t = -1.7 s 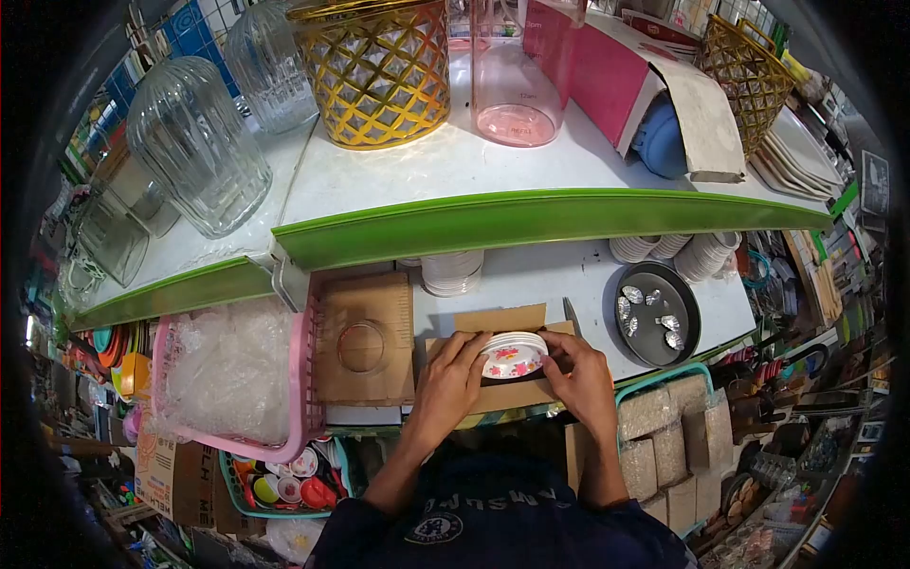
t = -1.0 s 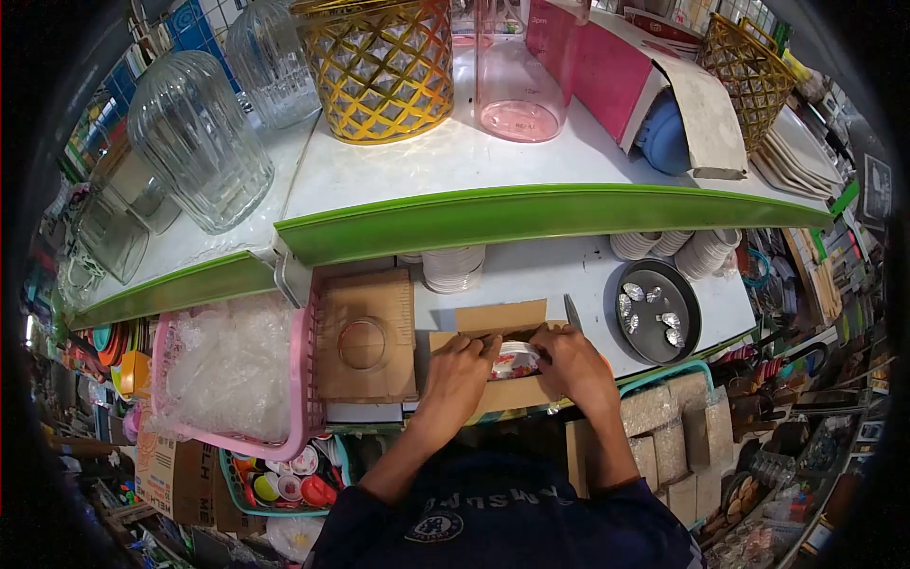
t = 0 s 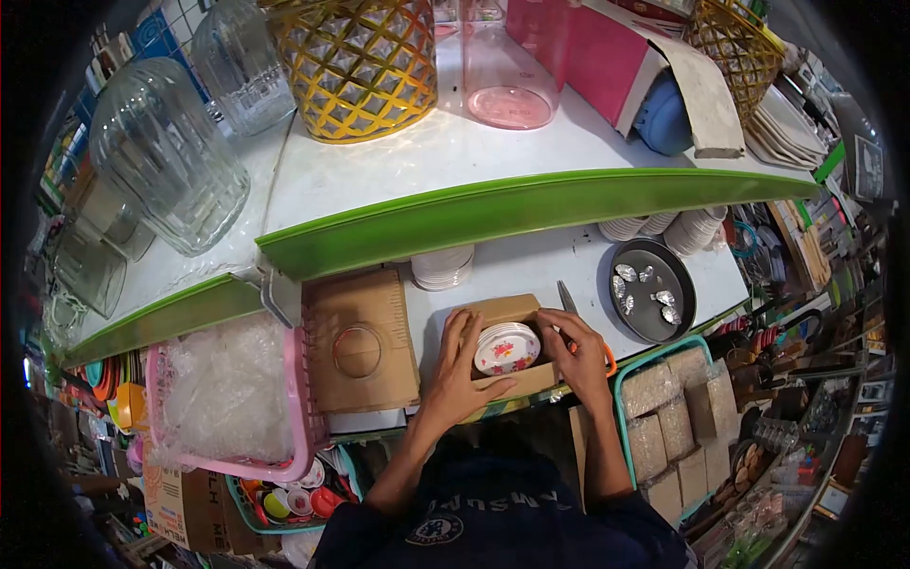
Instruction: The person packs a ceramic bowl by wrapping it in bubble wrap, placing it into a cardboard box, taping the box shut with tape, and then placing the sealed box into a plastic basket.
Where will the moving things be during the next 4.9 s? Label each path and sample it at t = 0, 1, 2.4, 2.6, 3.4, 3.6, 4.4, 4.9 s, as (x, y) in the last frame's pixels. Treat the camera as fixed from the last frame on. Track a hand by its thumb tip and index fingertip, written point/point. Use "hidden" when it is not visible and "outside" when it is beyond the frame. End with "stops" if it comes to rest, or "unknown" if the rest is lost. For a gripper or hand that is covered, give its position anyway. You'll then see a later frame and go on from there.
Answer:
small silver fluted mold: (627, 304) (627, 303) (509, 361) stops
small silver fluted mold: (619, 286) (619, 286) (619, 286) (619, 286) (622, 291) (602, 296) (520, 349) (525, 354)
right hand: (550, 330)/(543, 313) (626, 309)/(638, 298) (619, 322)/(618, 313) (641, 307)/(640, 305) (630, 298)/(636, 299) (617, 302)/(623, 301) (535, 344)/(535, 334) (540, 339)/(539, 326)

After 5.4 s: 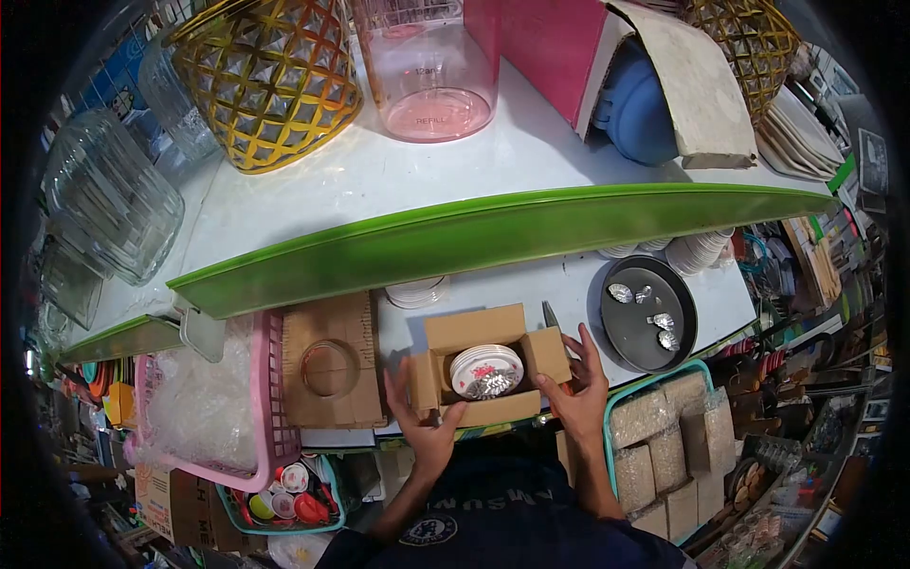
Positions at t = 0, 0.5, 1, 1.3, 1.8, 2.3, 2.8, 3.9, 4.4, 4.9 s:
roll of clear tape: (328, 368) (328, 368) (328, 368) (328, 368) (328, 368) (328, 368) (328, 368) (328, 368) (376, 388) (419, 421)
left hand: (464, 403)/(388, 367) (463, 406)/(432, 363) (462, 416)/(454, 374) (453, 401)/(449, 371) (450, 394)/(434, 357) (443, 394)/(435, 360) (443, 394)/(432, 355) (377, 399)/(367, 371) (379, 417)/(372, 399) (427, 457)/(419, 437)
right hand: (538, 374)/(579, 327) (531, 386)/(544, 349) (532, 389)/(530, 355) (533, 386)/(526, 358) (528, 383)/(531, 364) (527, 382)/(530, 363) (527, 383)/(531, 364) (509, 388)/(519, 361) (511, 388)/(518, 362) (495, 416)/(501, 388)

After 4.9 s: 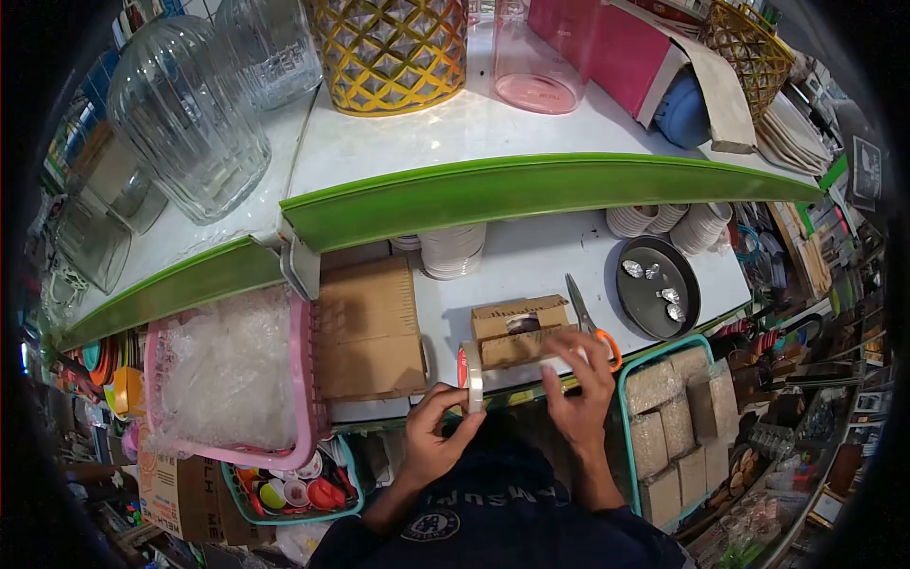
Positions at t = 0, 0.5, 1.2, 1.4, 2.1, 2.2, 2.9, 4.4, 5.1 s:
roll of clear tape: (471, 378) (466, 380) (461, 381) (458, 389) (463, 412) (461, 416) (467, 414) (457, 412) (454, 391)
orange-handled scissors: (587, 324) (587, 324) (587, 324) (587, 324) (587, 324) (587, 324) (587, 324) (601, 332) (623, 402)
left hand: (481, 413)/(473, 393) (480, 417)/(471, 405) (480, 418)/(472, 407) (479, 421)/(472, 408) (477, 441)/(469, 433) (467, 443)/(461, 436) (478, 423)/(465, 390) (464, 417)/(466, 414) (438, 400)/(442, 398)
right hand: (544, 368)/(552, 339) (479, 412)/(471, 390) (474, 411)/(472, 390) (485, 413)/(484, 389) (498, 404)/(504, 398) (499, 401)/(503, 397) (486, 422)/(488, 414) (602, 362)/(621, 333) (584, 449)/(597, 394)

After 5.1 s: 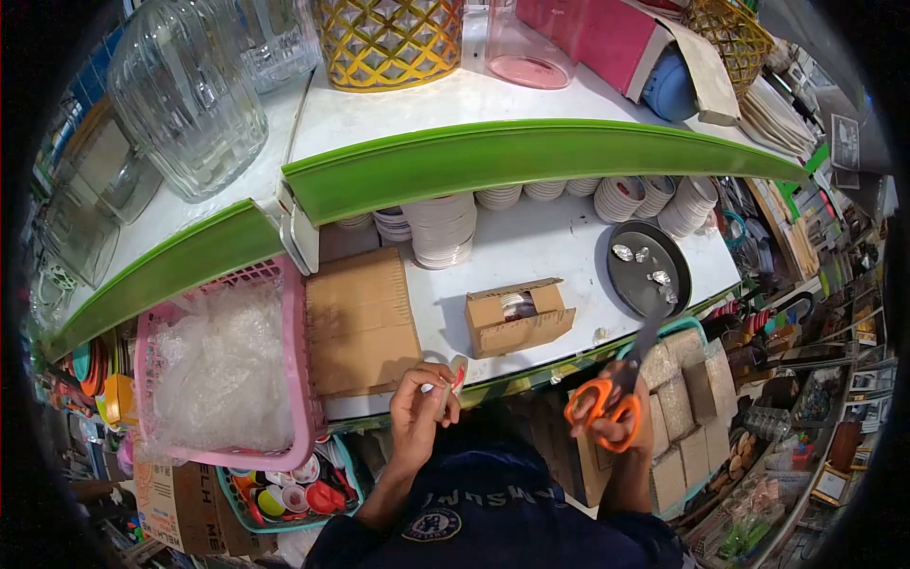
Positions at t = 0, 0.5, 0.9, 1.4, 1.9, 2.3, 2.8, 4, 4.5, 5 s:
roll of clear tape: (454, 378) (442, 373) (431, 368) (437, 370) (450, 382) (363, 339) (355, 330) stops
orange-handled scissors: (626, 378) (516, 401) (508, 393) (497, 391) (504, 390) (601, 293) (587, 302) stops
left hand: (438, 387)/(442, 385) (422, 380)/(423, 378) (416, 376)/(417, 374) (430, 380)/(433, 377) (434, 387)/(432, 380) (434, 377)/(398, 330) (438, 375)/(406, 312) (539, 370)/(515, 306) (485, 329)/(481, 306) (481, 328)/(481, 314)
right hand: (591, 427)/(599, 372) (542, 429)/(537, 383) (539, 422)/(531, 375) (528, 418)/(518, 372) (541, 414)/(531, 372) (598, 327)/(611, 295) (592, 326)/(604, 306) (547, 360)/(547, 347) (561, 333)/(563, 325) (551, 334)/(553, 326)

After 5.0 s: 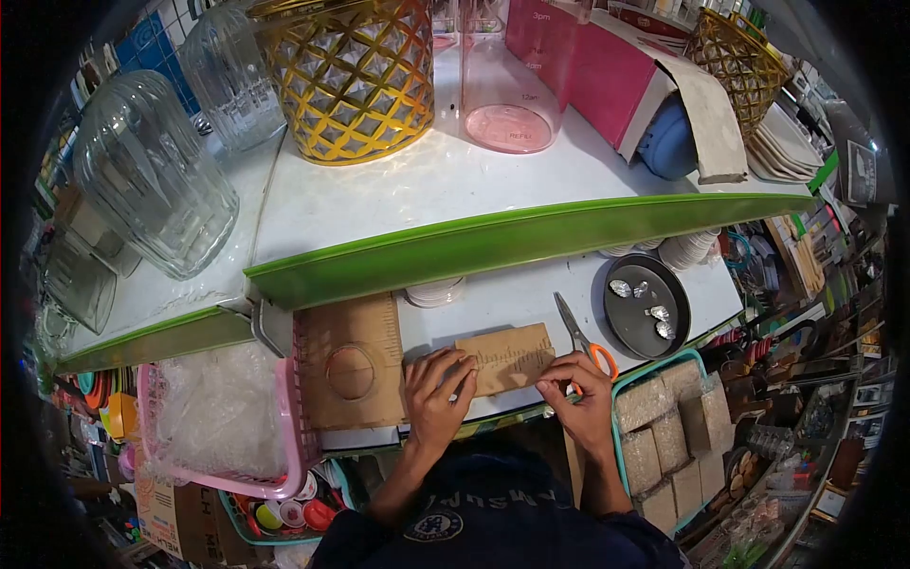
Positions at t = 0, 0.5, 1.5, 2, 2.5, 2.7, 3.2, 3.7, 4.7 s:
left hand: (469, 373)/(469, 360) (468, 381)/(464, 373) (475, 384)/(471, 375) (474, 389)/(468, 380) (477, 390)/(462, 365) (476, 388)/(462, 357) (479, 394)/(471, 359) (478, 395)/(472, 369) (376, 404)/(363, 381)
right hand: (536, 384)/(538, 377) (486, 360)/(488, 351) (474, 354)/(489, 338) (467, 352)/(485, 327) (468, 361)/(480, 330) (475, 382)/(474, 342) (475, 390)/(470, 343) (475, 379)/(468, 345) (482, 355)/(476, 343)

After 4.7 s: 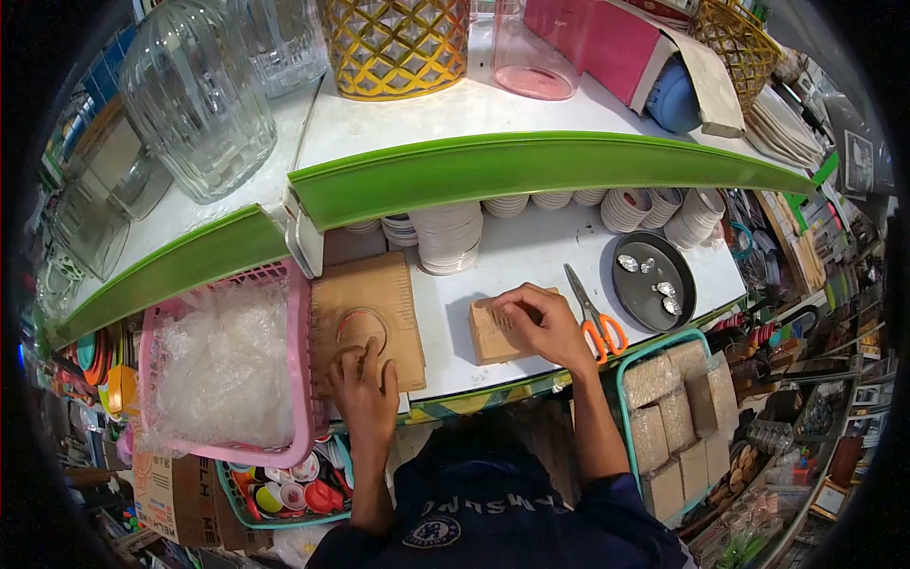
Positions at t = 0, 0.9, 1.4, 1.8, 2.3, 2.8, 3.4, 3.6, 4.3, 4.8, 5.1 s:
small brown cardboard box: (512, 327) (513, 326) (515, 327) (518, 327) (517, 337) (501, 358) (497, 392) (493, 411) (489, 457) (454, 501) (404, 505)
left hand: (388, 368)/(376, 343) (391, 367)/(377, 341) (491, 356)/(486, 323) (491, 363)/(487, 331) (477, 356)/(484, 343) (504, 412)/(507, 386) (484, 423)/(481, 400) (476, 444)/(465, 409) (466, 480)/(416, 443) (436, 522)/(379, 476) (396, 545)/(306, 489)
right hand: (499, 314)/(492, 303) (534, 307)/(529, 299) (489, 316)/(488, 300) (485, 326)/(488, 299) (479, 333)/(475, 311) (481, 321)/(502, 314) (511, 357)/(534, 355) (519, 384)/(521, 365) (521, 434)/(509, 400) (482, 489)/(464, 434) (438, 481)/(404, 422)

